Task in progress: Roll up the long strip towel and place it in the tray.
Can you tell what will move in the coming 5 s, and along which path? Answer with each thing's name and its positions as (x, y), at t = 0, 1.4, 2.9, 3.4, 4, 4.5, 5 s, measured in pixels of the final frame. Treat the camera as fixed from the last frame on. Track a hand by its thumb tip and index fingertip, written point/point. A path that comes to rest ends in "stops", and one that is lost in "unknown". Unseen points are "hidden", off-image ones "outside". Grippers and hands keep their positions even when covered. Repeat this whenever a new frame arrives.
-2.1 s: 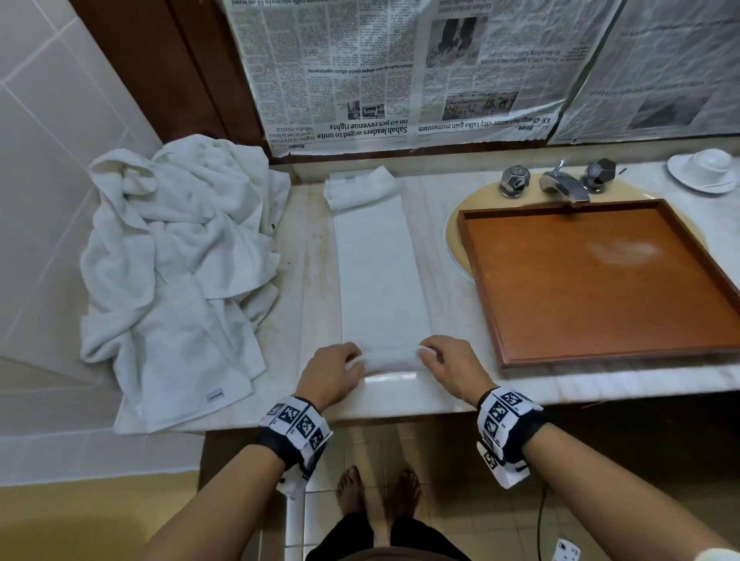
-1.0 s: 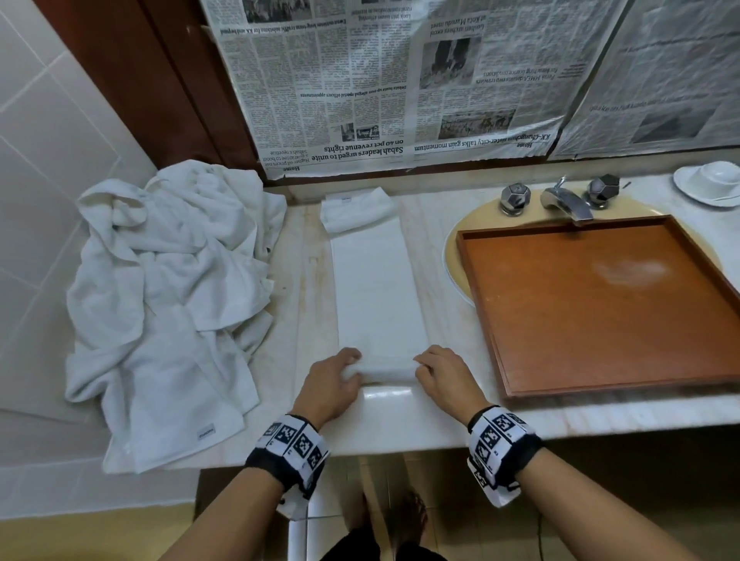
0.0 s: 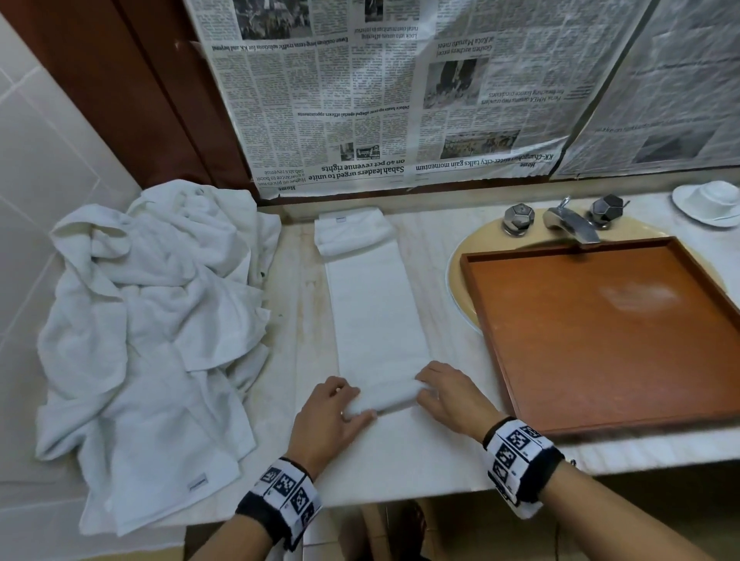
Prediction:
white hand towel: (373, 318) (375, 322) (372, 320) (371, 319) (371, 327) (369, 326) (373, 340)
left hand: (375, 410)/(359, 392) (356, 403)/(350, 390) (364, 386)/(355, 369) (358, 384)/(347, 373) (362, 393)/(353, 378) (361, 391)/(335, 365) (363, 419)/(353, 388)
right hand: (421, 392)/(417, 386) (413, 390)/(417, 391) (408, 372)/(407, 376) (409, 399)/(404, 378) (400, 372)/(412, 366) (409, 397)/(401, 369) (403, 397)/(408, 390)

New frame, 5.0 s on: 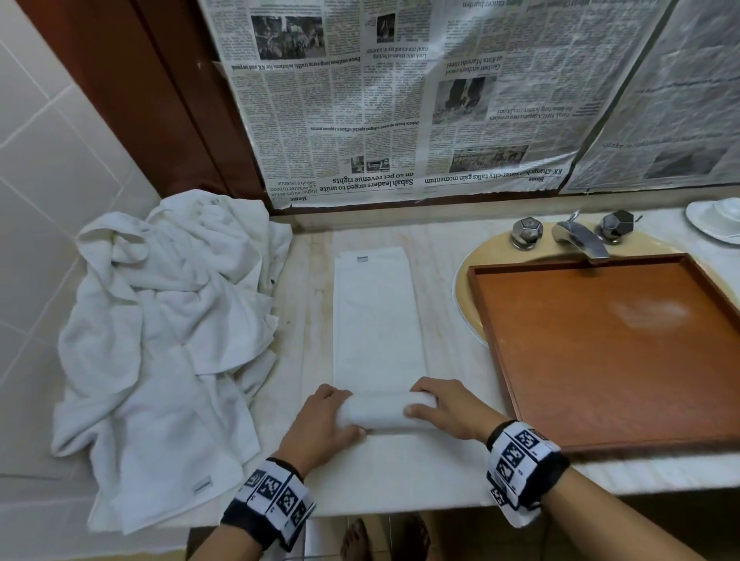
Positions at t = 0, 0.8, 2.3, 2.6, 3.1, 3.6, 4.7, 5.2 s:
white hand towel: (378, 349) (380, 346) (376, 367) (378, 368) (378, 364) (377, 366) (374, 381) (379, 381)
left hand: (366, 428)/(357, 396) (372, 409)/(361, 371) (376, 415)/(371, 394) (376, 421)/(370, 379) (382, 408)/(367, 366) (386, 404)/(372, 378) (382, 408)/(374, 383) (379, 412)/(360, 374)
right hand: (406, 407)/(412, 401) (406, 403)/(409, 383) (397, 436)/(406, 399) (396, 412)/(397, 392) (396, 404)/(395, 385) (403, 409)/(400, 371) (409, 440)/(407, 387) (402, 399)/(397, 363)

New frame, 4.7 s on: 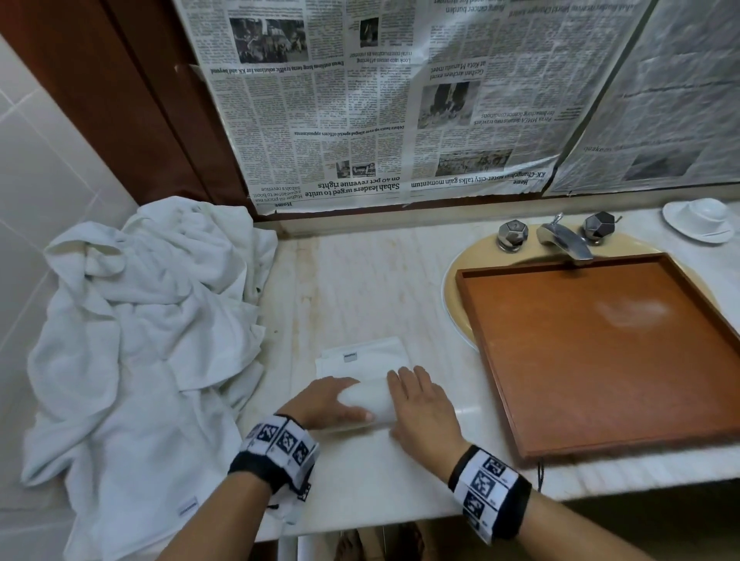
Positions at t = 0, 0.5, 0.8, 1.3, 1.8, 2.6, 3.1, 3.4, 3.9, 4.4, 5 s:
white hand towel: (365, 390) (371, 390) (367, 388) (371, 397) (372, 385) (390, 433) (454, 438) (507, 419) (542, 389) (536, 378) (530, 395)
left hand: (374, 418)/(366, 392) (371, 422)/(350, 383) (366, 419)/(350, 394) (361, 426)/(335, 378) (362, 402)/(341, 372) (364, 465)/(356, 427) (429, 464)/(425, 431) (496, 427)/(498, 385) (585, 340)/(562, 348) (524, 326)/(522, 342) (555, 325)/(530, 351)
right hand: (402, 449)/(399, 395) (394, 407)/(388, 370) (401, 398)/(381, 361) (396, 410)/(391, 392) (384, 369)/(400, 357) (414, 423)/(419, 402) (506, 435)/(509, 411) (571, 430)/(578, 416) (599, 415)/(608, 423) (605, 408)/(600, 402) (587, 423)/(580, 409)

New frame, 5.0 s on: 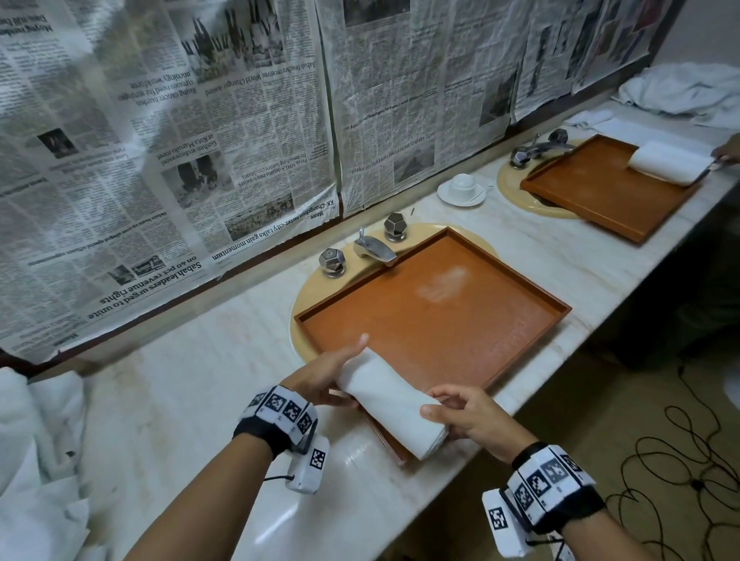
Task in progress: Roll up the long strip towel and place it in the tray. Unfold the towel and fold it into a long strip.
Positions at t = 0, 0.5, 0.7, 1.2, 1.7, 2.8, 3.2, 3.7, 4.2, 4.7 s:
white hand towel: (392, 401) (384, 399) (387, 402) (388, 403) (387, 404) (376, 389) stops
left hand: (370, 339)/(371, 366) (377, 351)/(366, 352) (378, 347)/(367, 349) (376, 329)/(374, 362) (366, 340)/(360, 358) (204, 489)/(192, 464) outside outside outside outside
right hand: (424, 411)/(422, 396) (405, 403)/(412, 405) (398, 431)/(409, 407) (396, 444)/(408, 417) (397, 446)/(412, 407) (275, 472)/(284, 403) outside/(129, 507) outside/(22, 551) outside outside

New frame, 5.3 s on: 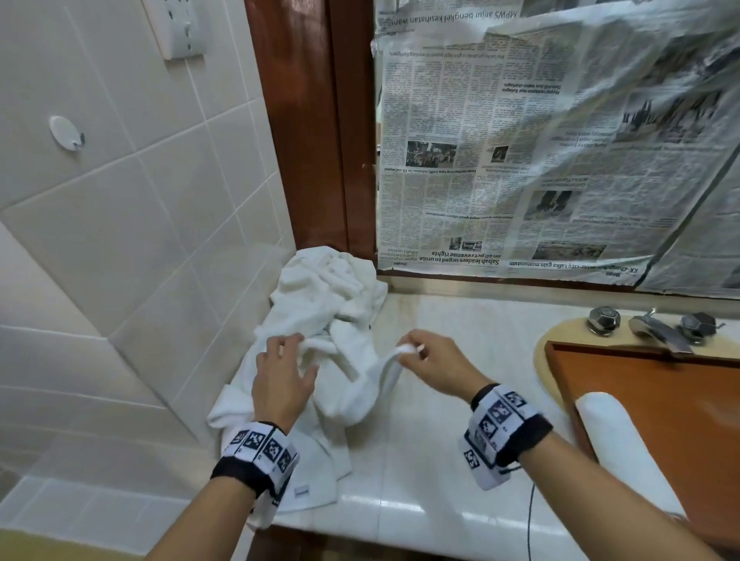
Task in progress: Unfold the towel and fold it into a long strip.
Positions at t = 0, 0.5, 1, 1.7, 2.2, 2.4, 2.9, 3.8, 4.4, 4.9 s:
white hand towel: (349, 372) (332, 375) (337, 375) (354, 366) (409, 385) (475, 439) (553, 555) (496, 559) (474, 542) (493, 496)
left hand: (313, 367)/(301, 343) (282, 354)/(283, 344) (306, 345)/(290, 336) (333, 319)/(343, 304) (386, 314)/(381, 308) (475, 371)/(463, 350) (532, 396)/(529, 391) (426, 466)/(387, 478) (384, 415)/(368, 419) (380, 343)/(377, 352)
right hand: (399, 355)/(399, 353) (354, 380)/(365, 383) (321, 306)/(329, 315) (378, 289)/(366, 288) (475, 321)/(478, 332) (515, 315)/(510, 328) (581, 435)/(563, 403) (558, 409)/(580, 438) (622, 427)/(635, 441) (655, 368)/(647, 371)

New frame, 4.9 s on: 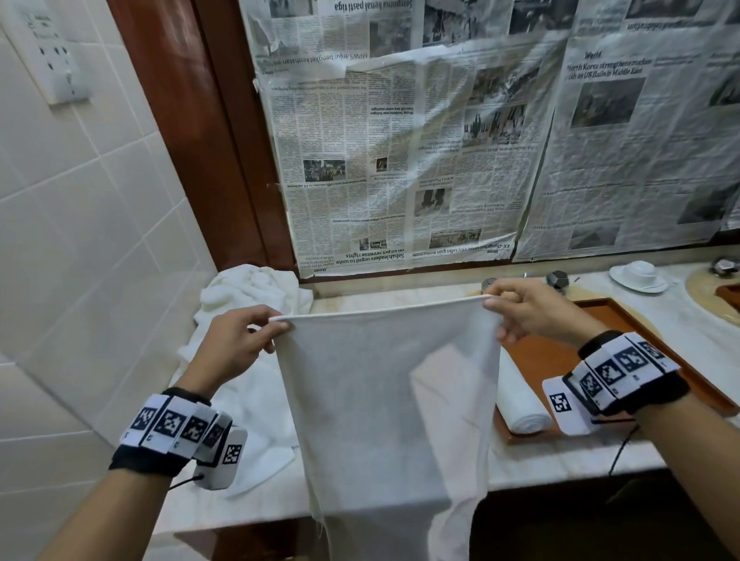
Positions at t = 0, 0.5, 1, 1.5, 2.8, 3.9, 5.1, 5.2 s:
white hand towel: (391, 422) (384, 383) (385, 334) (386, 357) (384, 379) stops
heap of crumpled white towels: (249, 376) (249, 376) (249, 376) (249, 376) (237, 373) (239, 360) stops
left hand: (287, 324)/(285, 331) (297, 282)/(297, 288) (322, 258)/(323, 263) (329, 298)/(328, 302) (325, 415)/(320, 392) (261, 378)/(264, 371) (218, 365)/(203, 351) (220, 363)/(205, 344)
right hand: (485, 300)/(484, 305) (462, 269)/(467, 276) (433, 251)/(437, 255) (427, 286)/(428, 288) (330, 407)/(343, 386) (280, 389)/(281, 378) (224, 383)/(240, 335) (250, 384)/(267, 337)

